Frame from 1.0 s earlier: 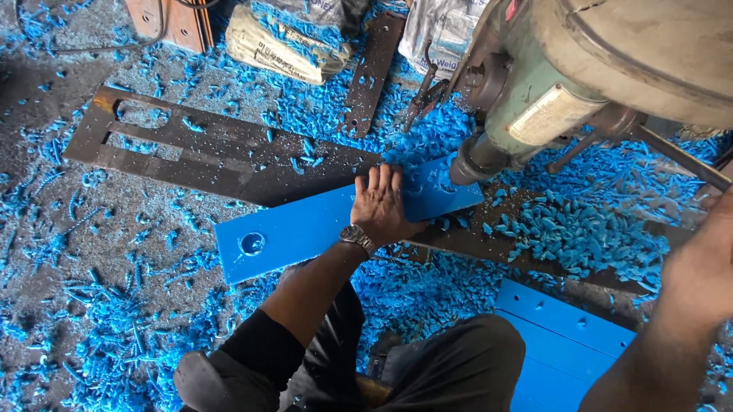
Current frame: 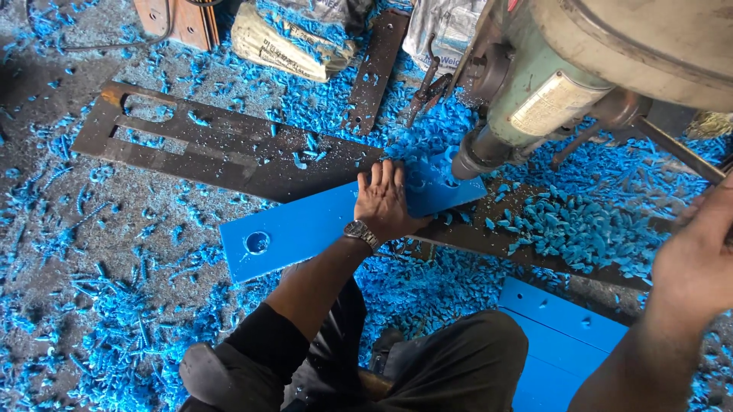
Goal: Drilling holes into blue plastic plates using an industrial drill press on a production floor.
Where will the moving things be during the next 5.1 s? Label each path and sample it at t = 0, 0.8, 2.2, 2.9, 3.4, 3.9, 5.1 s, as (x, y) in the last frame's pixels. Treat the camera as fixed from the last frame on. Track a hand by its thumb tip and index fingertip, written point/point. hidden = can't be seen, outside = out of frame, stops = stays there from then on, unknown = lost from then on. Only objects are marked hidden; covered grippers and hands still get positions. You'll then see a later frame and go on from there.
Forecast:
long blue plastic plate with two large holes: (352, 215) (353, 214) (351, 213) (354, 218) (356, 220) (358, 216) (346, 283)
drill press feed handle with black knobs: (681, 151) (679, 148) (666, 158) (668, 163) (678, 129) (596, 185) (587, 194)
left hand: (429, 223)/(396, 162) (430, 220)/(396, 164) (429, 221)/(396, 163) (430, 222)/(398, 164) (431, 222)/(398, 166) (431, 226)/(398, 167) (399, 325)/(403, 246)
right hand: (724, 195)/(689, 211) (719, 201)/(686, 204) (707, 208)/(688, 205) (702, 209)/(686, 208) (723, 177)/(701, 182) outside/(659, 10) (465, 300)/(475, 299)

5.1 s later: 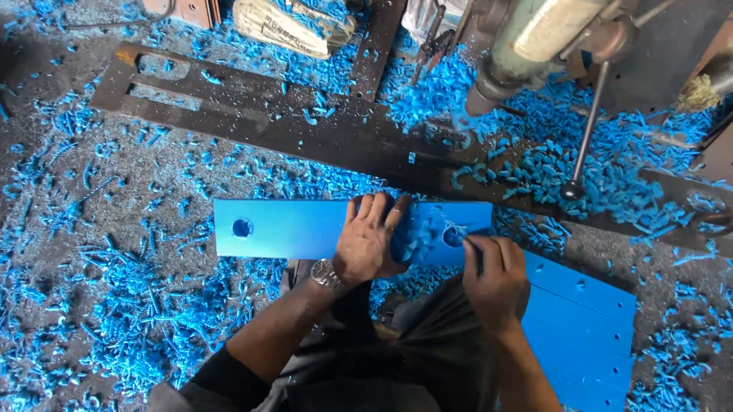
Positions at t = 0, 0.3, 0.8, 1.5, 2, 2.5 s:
long blue plastic plate with two large holes: (353, 231) (343, 269) (339, 289) (335, 302) stops
left hand: (404, 271)/(406, 194) (396, 313)/(395, 232) (401, 328)/(404, 252) (420, 341)/(419, 264) (417, 341)/(424, 271) (424, 338)/(424, 260)
right hand: (466, 241)/(476, 239) (461, 272)/(468, 271) (464, 284)/(465, 280) (456, 305)/(471, 303) (451, 268)/(456, 288) (458, 305)/(463, 294)

